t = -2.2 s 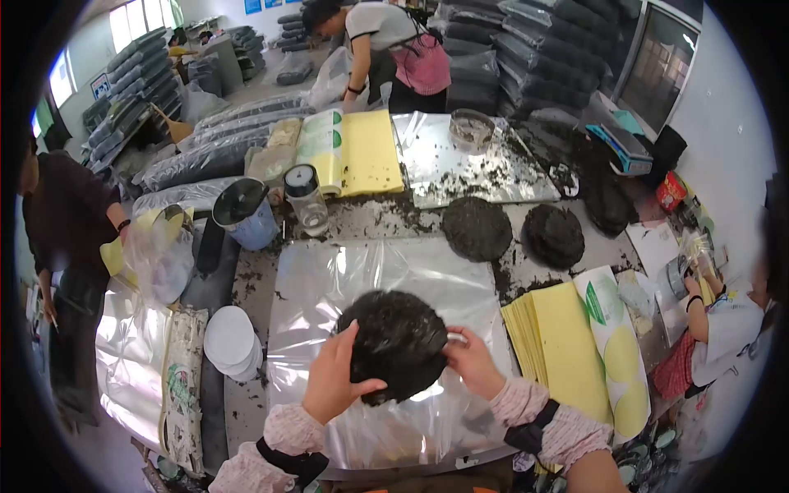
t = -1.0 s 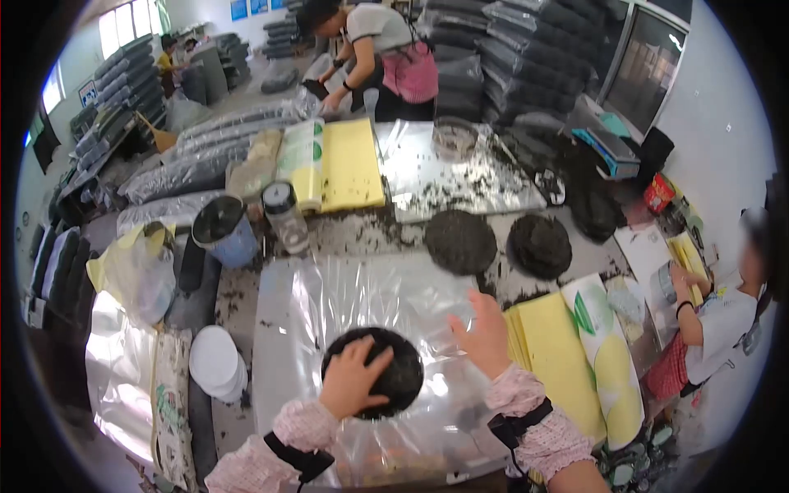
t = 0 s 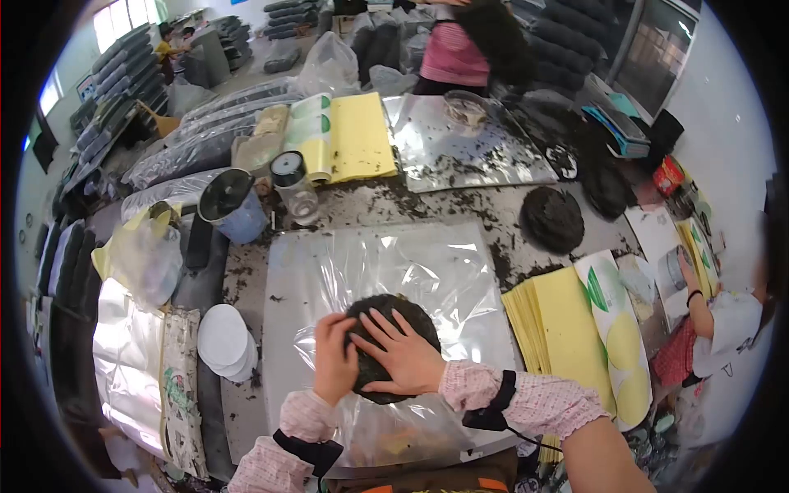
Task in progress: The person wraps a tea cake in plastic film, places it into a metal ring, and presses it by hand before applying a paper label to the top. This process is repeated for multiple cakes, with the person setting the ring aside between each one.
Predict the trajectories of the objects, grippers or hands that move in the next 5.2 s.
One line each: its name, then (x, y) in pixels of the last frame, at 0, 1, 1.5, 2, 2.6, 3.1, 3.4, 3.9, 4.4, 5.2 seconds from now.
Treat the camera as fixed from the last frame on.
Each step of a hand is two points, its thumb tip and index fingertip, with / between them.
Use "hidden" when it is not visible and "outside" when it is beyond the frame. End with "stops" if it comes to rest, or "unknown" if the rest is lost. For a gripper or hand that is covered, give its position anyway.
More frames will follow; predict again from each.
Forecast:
clear plastic film sheet: (388, 343) (378, 347) (393, 338) (361, 338) (405, 310) (400, 337) (401, 339) stops
round green paper label: hidden hidden hidden hidden hidden hidden (605, 282) (605, 282) (666, 241) (399, 340)
left hand: (354, 346)/(352, 319) (359, 461)/(361, 445) (404, 395)/(378, 359) (391, 374)/(384, 358) (414, 349)/(386, 308) (409, 356)/(392, 320) (418, 362)/(402, 318) (427, 366)/(405, 321) (429, 364)/(405, 320) (380, 343)/(375, 311)
right hand: (367, 387)/(360, 332) (367, 380)/(351, 330) (439, 359)/(447, 321) (488, 329)/(488, 306) (411, 362)/(406, 343) (398, 366)/(392, 348) (408, 349)/(408, 338) (548, 301)/(550, 294) (639, 271)/(635, 262) (382, 374)/(373, 327)

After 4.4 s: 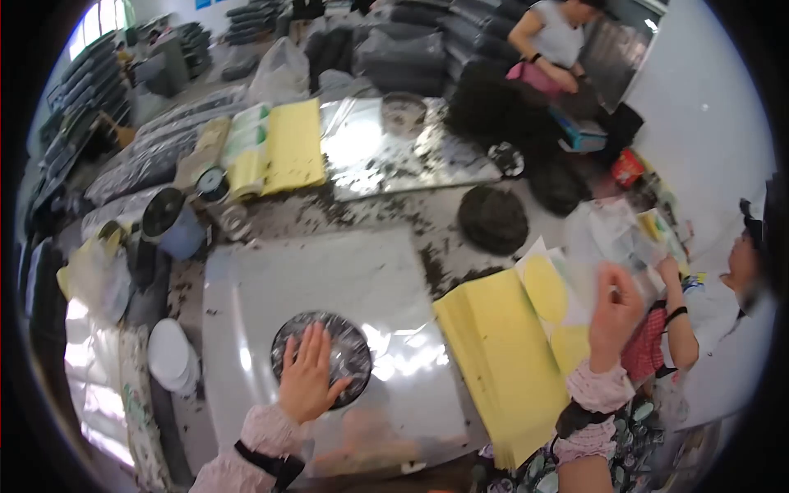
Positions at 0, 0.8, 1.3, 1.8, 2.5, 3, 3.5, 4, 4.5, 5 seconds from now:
dark round tea cake: (322, 359) (313, 358) (313, 359) (286, 376) hidden hidden hidden hidden hidden hidden
metal ring mold: (322, 360) (322, 360) (322, 360) (378, 386) (310, 416) (312, 409) (313, 404) (326, 449) (306, 375) (307, 358)
clear plastic film sheet: (322, 359) (313, 358) (313, 359) (286, 376) hidden hidden hidden hidden hidden hidden
clear plastic film sheet: hidden hidden hidden hidden (252, 383) (258, 367) (251, 380) (294, 347) (313, 355) (319, 348)
round green paper label: (609, 240) (308, 356) (307, 357) (274, 378) hidden hidden hidden hidden hidden hidden
left hand: (350, 380)/(322, 335) (290, 359)/(286, 327) (335, 370)/(331, 331) (338, 394)/(333, 382) (257, 420)/(254, 412) (259, 469)/(253, 460) (239, 460)/(230, 451) (256, 470)/(253, 458) (252, 466)/(250, 462) (177, 365)/(174, 359)
right hand: (576, 276)/(572, 266) (301, 390)/(287, 343) (302, 383)/(288, 343) (303, 390)/(293, 353) (315, 434)/(300, 417) (352, 450)/(335, 407) (353, 444)/(344, 418) (375, 473)/(362, 463) (330, 431)/(329, 399) (461, 364)/(459, 349)

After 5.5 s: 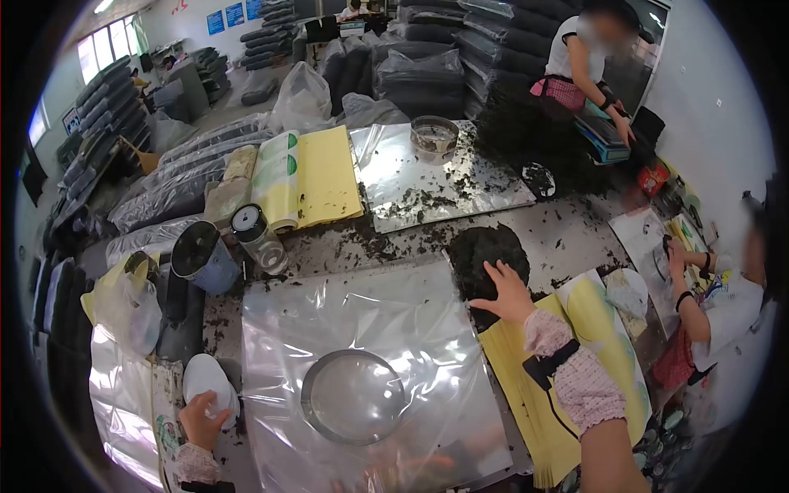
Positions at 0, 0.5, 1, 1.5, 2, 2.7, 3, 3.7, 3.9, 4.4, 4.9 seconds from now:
dark round tea cake: (488, 261) (499, 258) (367, 378) (351, 392) (352, 395) (355, 395) hidden hidden hidden hidden hidden
dark round tea cake: hidden hidden (492, 263) (492, 263) (492, 263) (437, 259) (350, 403) (353, 396) (356, 395) (348, 406) (355, 401)
left hand: (221, 409)/(212, 398) (207, 403)/(208, 405) (353, 447)/(334, 421) (350, 429)/(332, 363) (360, 425)/(347, 371) (327, 398)/(319, 367) (318, 398)/(312, 375) (354, 407)/(367, 380) (326, 474)/(323, 460) (399, 457)/(352, 415) (362, 423)/(338, 403)
right hand: (483, 288)/(495, 258) (521, 261)/(536, 256) (404, 380)/(416, 351) (371, 415)/(354, 360) (364, 432)/(355, 388) (450, 317)/(448, 292) (365, 447)/(346, 410) (341, 426)/(333, 382) (336, 424)/(329, 378) (375, 404)/(372, 377) (393, 410)/(409, 377)

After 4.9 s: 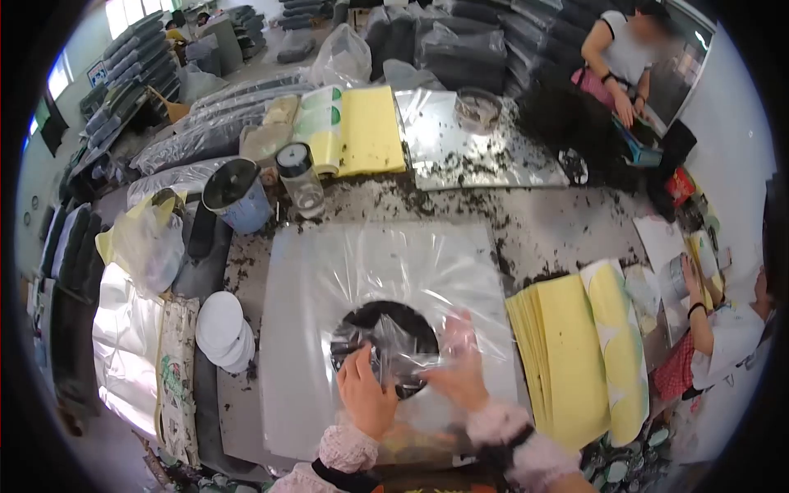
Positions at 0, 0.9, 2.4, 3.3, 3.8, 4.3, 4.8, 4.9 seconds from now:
dark round tea cake: (385, 349) (380, 344) hidden (375, 341) (378, 344) (375, 346) (269, 483) outside
metal ring mold: (385, 350) (385, 350) (385, 350) (385, 350) (385, 350) (377, 347) (393, 399) (381, 399)
clear plastic film sheet: (394, 335) (379, 342) hidden (376, 341) (379, 344) (376, 346) (269, 483) outside
round green paper label: hidden hidden hidden (370, 346) (380, 346) (373, 347) (267, 483) outside
left hand: (387, 374)/(367, 349) (392, 368)/(381, 328) unknown
right hand: (423, 361)/(443, 328) (388, 360)/(384, 348) unknown

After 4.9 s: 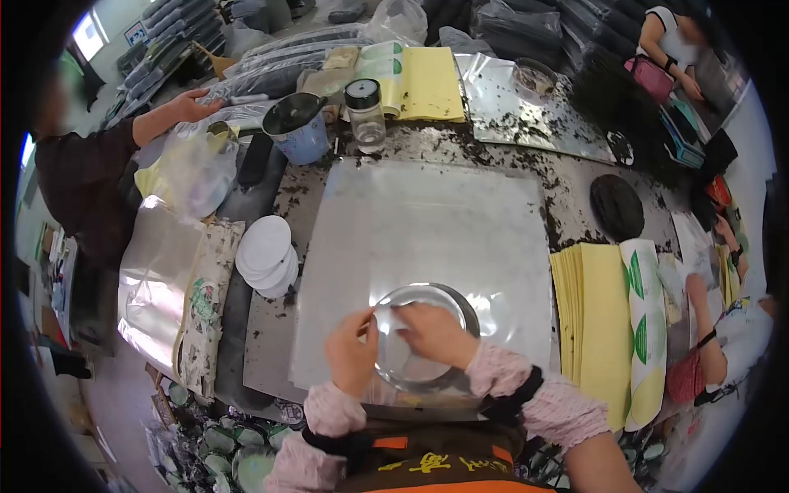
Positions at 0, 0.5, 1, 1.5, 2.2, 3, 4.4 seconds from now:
dark round tea cake: (616, 207) (616, 207) (616, 207) (616, 207) (617, 207) (483, 230) (430, 280)
metal ring mold: (424, 336) (421, 335) (422, 356) (432, 277) (440, 273) stops
white paper disc: (263, 245) (263, 245) (263, 245) (263, 245) (268, 247) (445, 259) hidden
left hand: (376, 325)/(374, 308) (316, 380)/(315, 370) (315, 382)/(320, 372) (318, 382)/(330, 375) (269, 265)/(267, 262) (429, 302)/(431, 279) (450, 307)/(450, 259)
right hand: (399, 337)/(395, 313) (440, 387)/(459, 339) (446, 406)/(457, 391) (436, 347)/(444, 321) (603, 207)/(628, 193) (491, 277)/(492, 239) (549, 248)/(555, 234)

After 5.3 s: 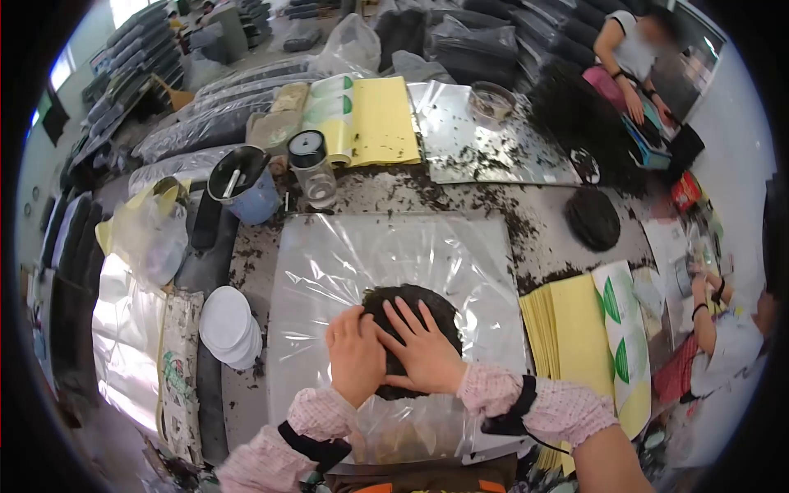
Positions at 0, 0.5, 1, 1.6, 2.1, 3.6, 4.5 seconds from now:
dark round tea cake: (408, 340) (406, 340) (407, 340) (409, 340) (419, 336) (436, 336) (411, 339)
clear plastic film sheet: (401, 335) (401, 335) (401, 335) (422, 330) (402, 320) (390, 339) (404, 338)
round green paper label: (630, 361) (630, 361) (630, 361) (630, 361) (630, 361) (636, 351) (417, 342)
left hand: (380, 344)/(377, 316) (416, 367)/(431, 317) outside/(458, 476) (419, 378)/(398, 350) (413, 370)/(392, 328) (430, 364)/(427, 317) (438, 370)/(433, 331)
right hand: (380, 379)/(375, 323) (388, 371)/(382, 327) (384, 372)/(383, 319) (504, 353)/(511, 335) (411, 347)/(428, 310) (620, 372)/(625, 362) (420, 391)/(429, 330)

